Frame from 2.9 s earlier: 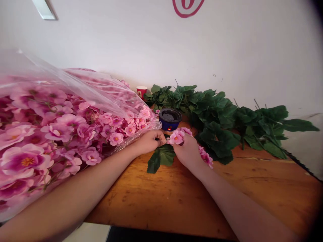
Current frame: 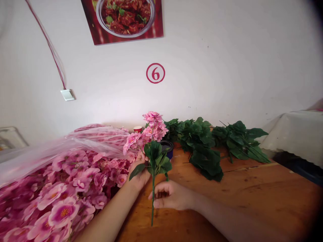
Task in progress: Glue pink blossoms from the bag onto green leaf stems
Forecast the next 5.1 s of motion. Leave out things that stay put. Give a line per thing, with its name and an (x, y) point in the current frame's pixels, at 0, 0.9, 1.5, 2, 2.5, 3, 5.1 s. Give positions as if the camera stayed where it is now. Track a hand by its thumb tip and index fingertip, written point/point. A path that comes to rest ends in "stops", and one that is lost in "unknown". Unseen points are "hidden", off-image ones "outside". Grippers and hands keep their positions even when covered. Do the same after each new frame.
leafy stem with pink blossoms: (153, 149) (148, 143) (153, 142) (151, 143) (150, 143) (179, 112) hidden
left hand: (149, 157)/(146, 152) (144, 154)/(144, 155) (146, 155)/(145, 152) (146, 156)/(145, 153) (143, 156)/(143, 157) (145, 156)/(144, 162) (162, 166)/(162, 168)
right hand: (153, 209)/(151, 204) (159, 176)/(159, 183) (162, 175)/(165, 178) (164, 172)/(166, 179) (163, 172)/(167, 180) (185, 154)/(185, 163) unknown

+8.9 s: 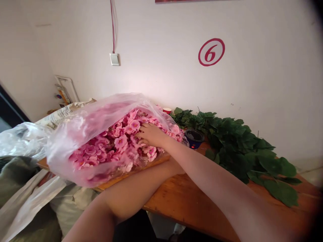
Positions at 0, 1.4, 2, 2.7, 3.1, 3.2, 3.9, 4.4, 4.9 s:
green leaf stem: hidden hidden (206, 174) (198, 178) stops
pink blossom sprig: hidden (145, 127) (223, 141) (194, 158) (196, 153) (198, 153) (196, 157) (191, 156) (193, 156)
right hand: (140, 141)/(136, 136) (152, 132)/(147, 128) (219, 143)/(223, 145) (200, 158)/(199, 159) (203, 159)/(201, 141) (203, 158)/(201, 141) (194, 162)/(195, 150) (197, 156)/(194, 154) (197, 156)/(195, 156)

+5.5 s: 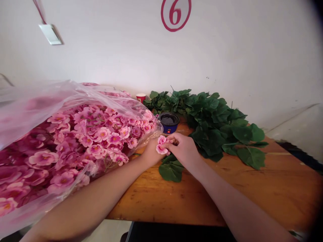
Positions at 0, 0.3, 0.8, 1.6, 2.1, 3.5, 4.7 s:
green leaf stem: (171, 167) (170, 168) (170, 168) (170, 168) (170, 167) (173, 144) (173, 148)
pink blossom sprig: (163, 145) (163, 145) (159, 143) (157, 143) (160, 143) (187, 126) (186, 127)
left hand: (169, 149)/(167, 149) (168, 148)/(165, 150) (167, 146)/(168, 146) (167, 142)/(167, 146) (167, 147)/(169, 146) (171, 143)/(173, 138) (165, 137)/(166, 129)
right hand: (164, 144)/(165, 143) (168, 145)/(165, 152) (163, 145)/(163, 144) (160, 146)/(156, 143) (163, 143)/(158, 145) (190, 126)/(192, 129) (190, 127)/(192, 126)

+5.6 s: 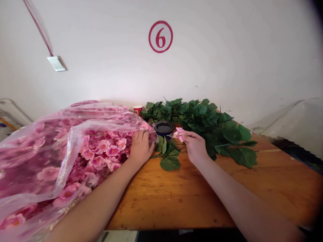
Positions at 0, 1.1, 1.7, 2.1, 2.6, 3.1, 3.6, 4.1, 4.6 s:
green leaf stem: (169, 153) (169, 153) (169, 153) (169, 153) (170, 152) (170, 153) (166, 151) (168, 153) (162, 152)
pink blossom sprig: (179, 134) (178, 134) (178, 134) (181, 132) (181, 133) (181, 133) (185, 130) (185, 130) (189, 128)
left hand: (153, 142)/(151, 134) (156, 144)/(153, 135) (156, 145)/(154, 137) (158, 144)/(158, 144) (168, 157)/(174, 155) (165, 153)/(164, 148) (158, 149)/(161, 141) (160, 150)/(158, 144) (155, 146)/(157, 144)
right hand: (181, 133)/(183, 133) (181, 133)/(182, 133) (181, 133)/(182, 133) (183, 132)/(184, 132) (183, 131)/(184, 132) (183, 131)/(184, 132) (188, 129)/(188, 130) (187, 129)/(188, 131) (191, 126)/(193, 128)

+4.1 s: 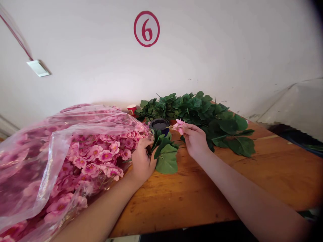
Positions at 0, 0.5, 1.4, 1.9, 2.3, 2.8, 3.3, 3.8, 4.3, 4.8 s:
green leaf stem: (164, 151) (158, 151) (159, 159) (161, 164) (162, 166) (163, 168) (163, 167) (162, 167) (162, 166) (160, 163)
pink blossom sprig: (180, 126) (183, 123) (181, 126) (180, 126) (174, 128) (160, 119) (159, 120) (158, 122) (160, 119) (184, 128)
left hand: (156, 150)/(152, 143) (150, 145)/(152, 143) (144, 134)/(147, 136) (166, 157)/(164, 152) (170, 161)/(168, 159) (170, 159)/(165, 159) (168, 157)/(165, 159) (168, 157)/(164, 159) (164, 154)/(162, 157) (162, 149)/(162, 152)
right hand: (181, 125)/(182, 127) (186, 121)/(188, 123) (182, 124)/(184, 127) (181, 125)/(183, 127) (177, 127)/(177, 129) (161, 117)/(162, 120) (158, 120)/(158, 123) (158, 122)/(159, 123) (159, 118)/(162, 118) (185, 125)/(185, 126)

